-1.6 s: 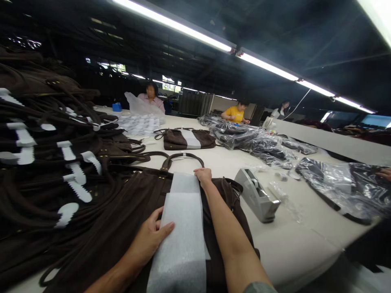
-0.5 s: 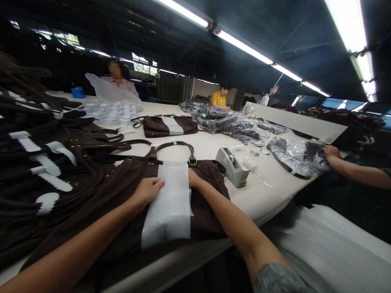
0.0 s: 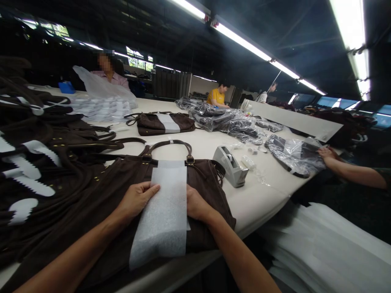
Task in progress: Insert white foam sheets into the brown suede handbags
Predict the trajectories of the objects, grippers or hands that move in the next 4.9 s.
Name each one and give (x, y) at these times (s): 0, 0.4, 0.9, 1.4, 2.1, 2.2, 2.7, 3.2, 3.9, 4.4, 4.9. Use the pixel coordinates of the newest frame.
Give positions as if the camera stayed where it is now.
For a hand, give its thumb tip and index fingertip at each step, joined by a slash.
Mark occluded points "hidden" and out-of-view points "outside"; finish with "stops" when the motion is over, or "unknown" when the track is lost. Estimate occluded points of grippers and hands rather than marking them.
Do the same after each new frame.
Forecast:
white foam sheet: (164, 210) (165, 209) (168, 208) (169, 197) (171, 197) (171, 196) (169, 206) (167, 208) (167, 206) (173, 197) (172, 198)
left hand: (164, 187)/(161, 194) (165, 188)/(161, 196) (167, 192)/(170, 182) (173, 209)/(179, 191) (172, 206)/(180, 192) (172, 206)/(180, 192) (178, 211)/(181, 193) (180, 210)/(182, 192) (179, 211)/(181, 193) (178, 205)/(181, 194) (176, 205)/(179, 194)
right hand: (172, 203)/(169, 203) (184, 179)/(179, 195) (176, 187)/(180, 197) (237, 158)/(237, 160) (248, 158)/(250, 164) (250, 165)/(252, 170) (239, 172)/(239, 179) (177, 171)/(179, 173) (177, 190)/(187, 189) (240, 160)/(242, 168) (247, 163)/(248, 168)

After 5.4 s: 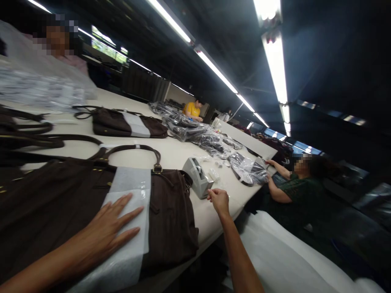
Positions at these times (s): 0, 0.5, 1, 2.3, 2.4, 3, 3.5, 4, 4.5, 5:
white foam sheet: (125, 221) (117, 228) (114, 227) (129, 216) (124, 224) (116, 232) (119, 229) (114, 231) (107, 235) (118, 229)
left hand: (137, 226)/(142, 208) (139, 227)/(143, 207) (137, 227)/(143, 207) (133, 223)/(137, 208) (135, 224)/(140, 208) (123, 220)/(133, 204) (118, 223)/(128, 210) (117, 223)/(125, 211) (110, 197)/(115, 194) (116, 195)/(117, 206)
right hand: (208, 188)/(206, 195) (131, 183)/(133, 183) (126, 201)/(138, 197) (212, 186)/(210, 191) (212, 189)/(211, 194) (117, 184)/(118, 189) (119, 189)/(118, 191) (114, 177)/(121, 171) (116, 194)/(113, 187) (135, 186)/(117, 184)

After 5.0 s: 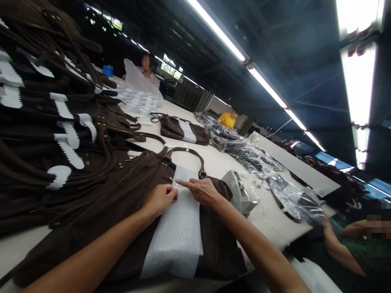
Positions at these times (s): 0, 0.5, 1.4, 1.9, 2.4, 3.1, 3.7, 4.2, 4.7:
brown suede handbag: (156, 218) (156, 218) (156, 218) (156, 218) (156, 218) (156, 218) (158, 199) (141, 162) (167, 193)
white foam sheet: (179, 220) (181, 215) (181, 213) (181, 214) (184, 215) (189, 221) (184, 210) (198, 162) (190, 165)
left hand: (179, 190)/(176, 199) (183, 190)/(176, 196) (182, 189)/(176, 195) (180, 190)/(175, 199) (183, 193)/(180, 186) (170, 268)/(183, 232) (180, 251)/(197, 226) (224, 129)/(209, 132) (147, 164)/(143, 166)
right hand: (190, 186)/(178, 181) (193, 182)/(179, 179) (174, 183)/(185, 180) (180, 175)/(187, 177) (180, 211)/(183, 193) (217, 239)/(210, 224) (233, 238)/(239, 226) (283, 236)/(271, 223) (254, 224)/(241, 228)

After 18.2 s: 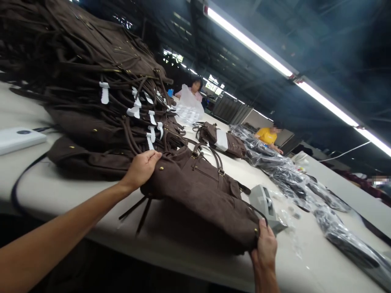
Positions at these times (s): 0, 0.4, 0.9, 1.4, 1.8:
brown suede handbag: (202, 194) (192, 195) (193, 199) (192, 211) (194, 224)
right hand: (264, 217)/(260, 220) (254, 225)/(251, 225) (261, 217)/(264, 220) (254, 227)/(270, 211) outside/(216, 239)

